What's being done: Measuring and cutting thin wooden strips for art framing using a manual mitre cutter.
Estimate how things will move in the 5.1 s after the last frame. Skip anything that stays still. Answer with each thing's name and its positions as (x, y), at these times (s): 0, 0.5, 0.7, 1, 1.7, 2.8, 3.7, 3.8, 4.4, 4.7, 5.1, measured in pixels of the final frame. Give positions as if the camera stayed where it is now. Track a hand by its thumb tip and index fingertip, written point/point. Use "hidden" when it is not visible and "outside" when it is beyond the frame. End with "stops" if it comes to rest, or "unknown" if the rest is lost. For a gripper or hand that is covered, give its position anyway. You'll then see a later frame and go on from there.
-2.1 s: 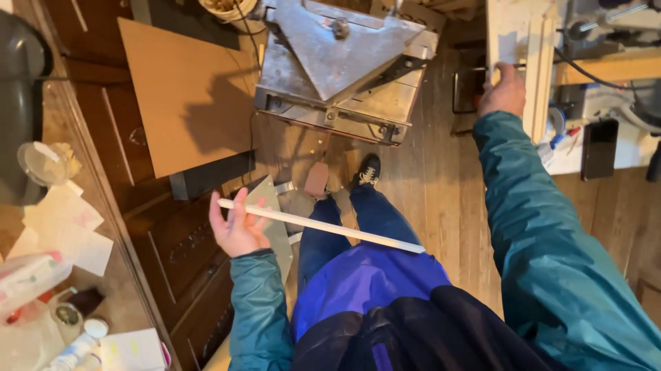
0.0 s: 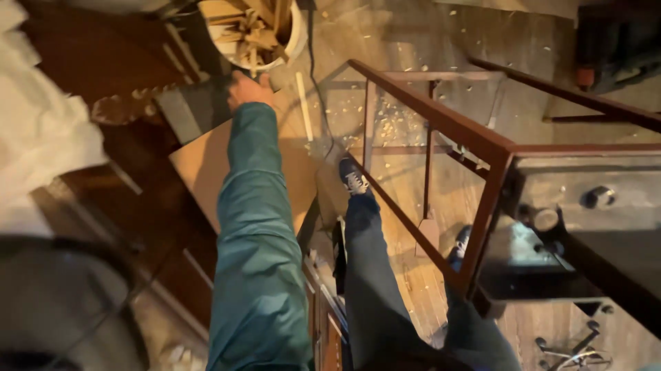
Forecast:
medium-length pale wooden strip: hidden hidden hidden (653, 251) outside outside outside outside outside outside outside
short mitred wooden strip: hidden (236, 102) (264, 161) (481, 349) outside outside outside outside outside outside outside
left hand: (263, 78)/(241, 79) (249, 178)/(242, 170) (265, 255)/(255, 248) outside outside outside/(447, 363) outside outside outside outside/(494, 370) outside

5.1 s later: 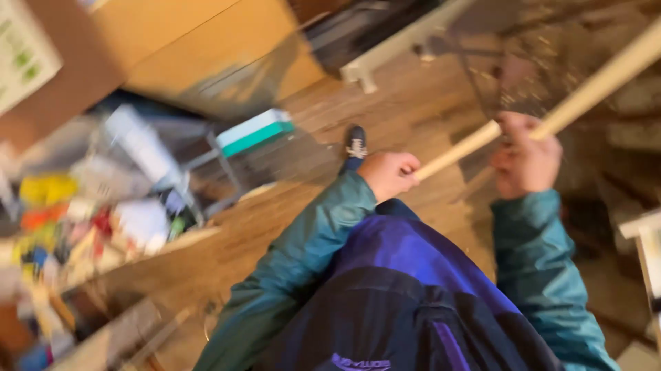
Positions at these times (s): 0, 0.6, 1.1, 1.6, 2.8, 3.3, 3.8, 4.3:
medium-length pale wooden strip: (558, 122) (496, 115) (448, 105) (433, 106) (423, 102) (418, 118) (428, 114) (509, 95)
short mitred wooden strip: (454, 153) (233, 96) (173, 41) (186, 33) (170, 34) (156, 28) (375, 114) (426, 134)
left hand: (417, 176)/(417, 168) (234, 95)/(235, 95) (163, 33)/(168, 38) (173, 27)/(178, 31) (164, 26)/(170, 35) (155, 23)/(160, 30) (349, 139)/(354, 130) (388, 149)/(394, 140)
right hand: (517, 118)/(512, 117) (465, 136)/(462, 134) (422, 142)/(424, 140) (410, 144)/(412, 141) (400, 140)/(401, 139) (394, 151)/(395, 149) (394, 150)/(394, 141) (452, 129)/(450, 124)

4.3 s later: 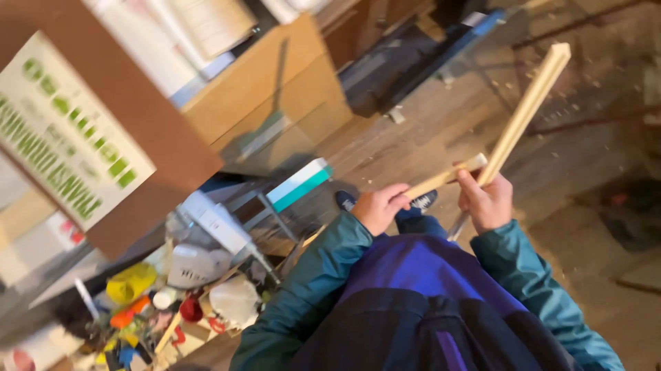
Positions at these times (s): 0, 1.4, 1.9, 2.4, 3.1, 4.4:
medium-length pale wooden strip: (510, 139) outside outside outside outside (627, 140)
long pale wooden strip: hidden hidden hidden hidden outside (610, 152)
short mitred wooden strip: (439, 180) outside hidden hidden hidden hidden
left hand: (405, 198)/(408, 188) outside outside outside outside (531, 100)/(525, 97)
right hand: (463, 173)/(459, 169) outside unknown

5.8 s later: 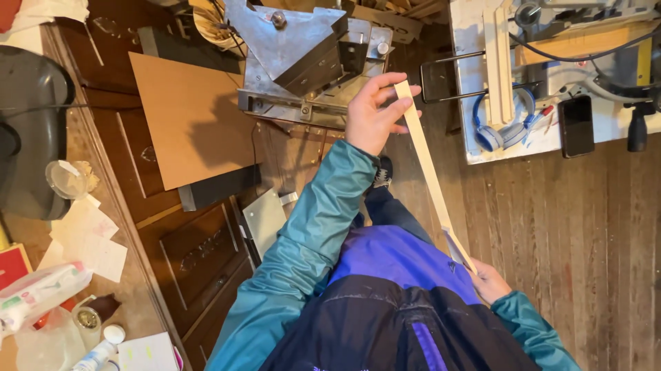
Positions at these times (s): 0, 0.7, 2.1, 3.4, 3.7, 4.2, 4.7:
medium-length pale wooden strip: (429, 170) (433, 194) (424, 185) (449, 197) (411, 191) (335, 202) (283, 191)
long pale wooden strip: (462, 256) (459, 191) (436, 213) (543, 194) (529, 159) (435, 184) (383, 178)
left hand: (404, 100)/(401, 76) (408, 121)/(408, 109) (405, 123)/(401, 110) (369, 219)/(371, 188) (348, 224)/(343, 220) (293, 234)/(285, 223) (256, 208)/(249, 201)
right hand: (461, 270)/(454, 263) (456, 187)/(455, 184) (429, 184)/(428, 182) (388, 208)/(386, 194) (374, 208)/(375, 200) (509, 171)/(508, 142) (528, 155)/(532, 145)

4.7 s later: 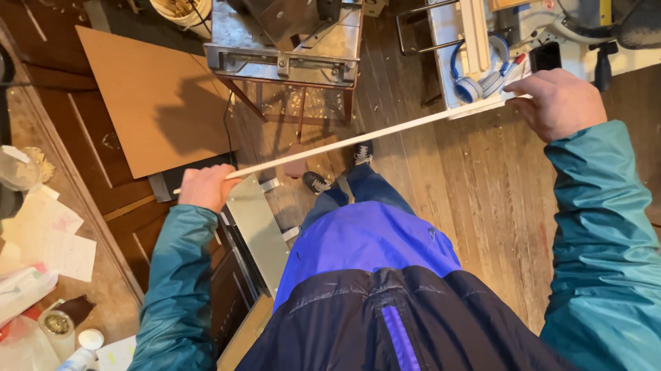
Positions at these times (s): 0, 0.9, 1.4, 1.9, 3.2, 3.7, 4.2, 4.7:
medium-length pale wooden strip: (268, 165) (188, 119) (143, 70) (179, 64) (143, 70) (144, 54) (158, 40) (150, 41)
long pale wooden strip: (372, 135) (310, 102) (260, 63) (254, 59) (242, 82) (240, 61) (246, 45) (231, 39)
left hand: (241, 183)/(233, 176) (136, 124)/(143, 117) (90, 69)/(95, 65) (123, 56)/(128, 55) (104, 70)/(115, 66) (105, 55)/(114, 48) (118, 39)/(121, 39) (109, 45)/(101, 23)
right hand: (512, 107)/(515, 96) (438, 93)/(445, 83) (385, 69)/(391, 61) (377, 68)/(378, 54) (163, 95)/(164, 58) (168, 78)/(166, 42) (182, 62)/(183, 30) (191, 57)/(190, 36)

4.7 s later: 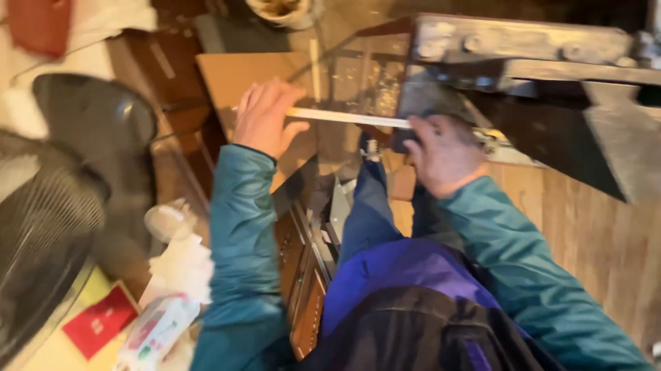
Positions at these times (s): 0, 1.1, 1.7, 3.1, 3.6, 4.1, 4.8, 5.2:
long pale wooden strip: (480, 134) (485, 149) (493, 147) (465, 131) (457, 134) (454, 135) (444, 137) (446, 137)
left hand: (299, 118)/(294, 94) (253, 88)/(251, 78) (222, 93)/(225, 80) (408, 123)/(407, 114) (406, 129)/(407, 120) (406, 132)/(406, 123) stops
right hand: (409, 142)/(412, 118) (404, 146)/(412, 122) (409, 143)/(416, 120) (566, 154)/(576, 149) (545, 129)/(555, 116) (545, 130)/(550, 120) (545, 130)/(548, 130) (550, 131)/(547, 138)

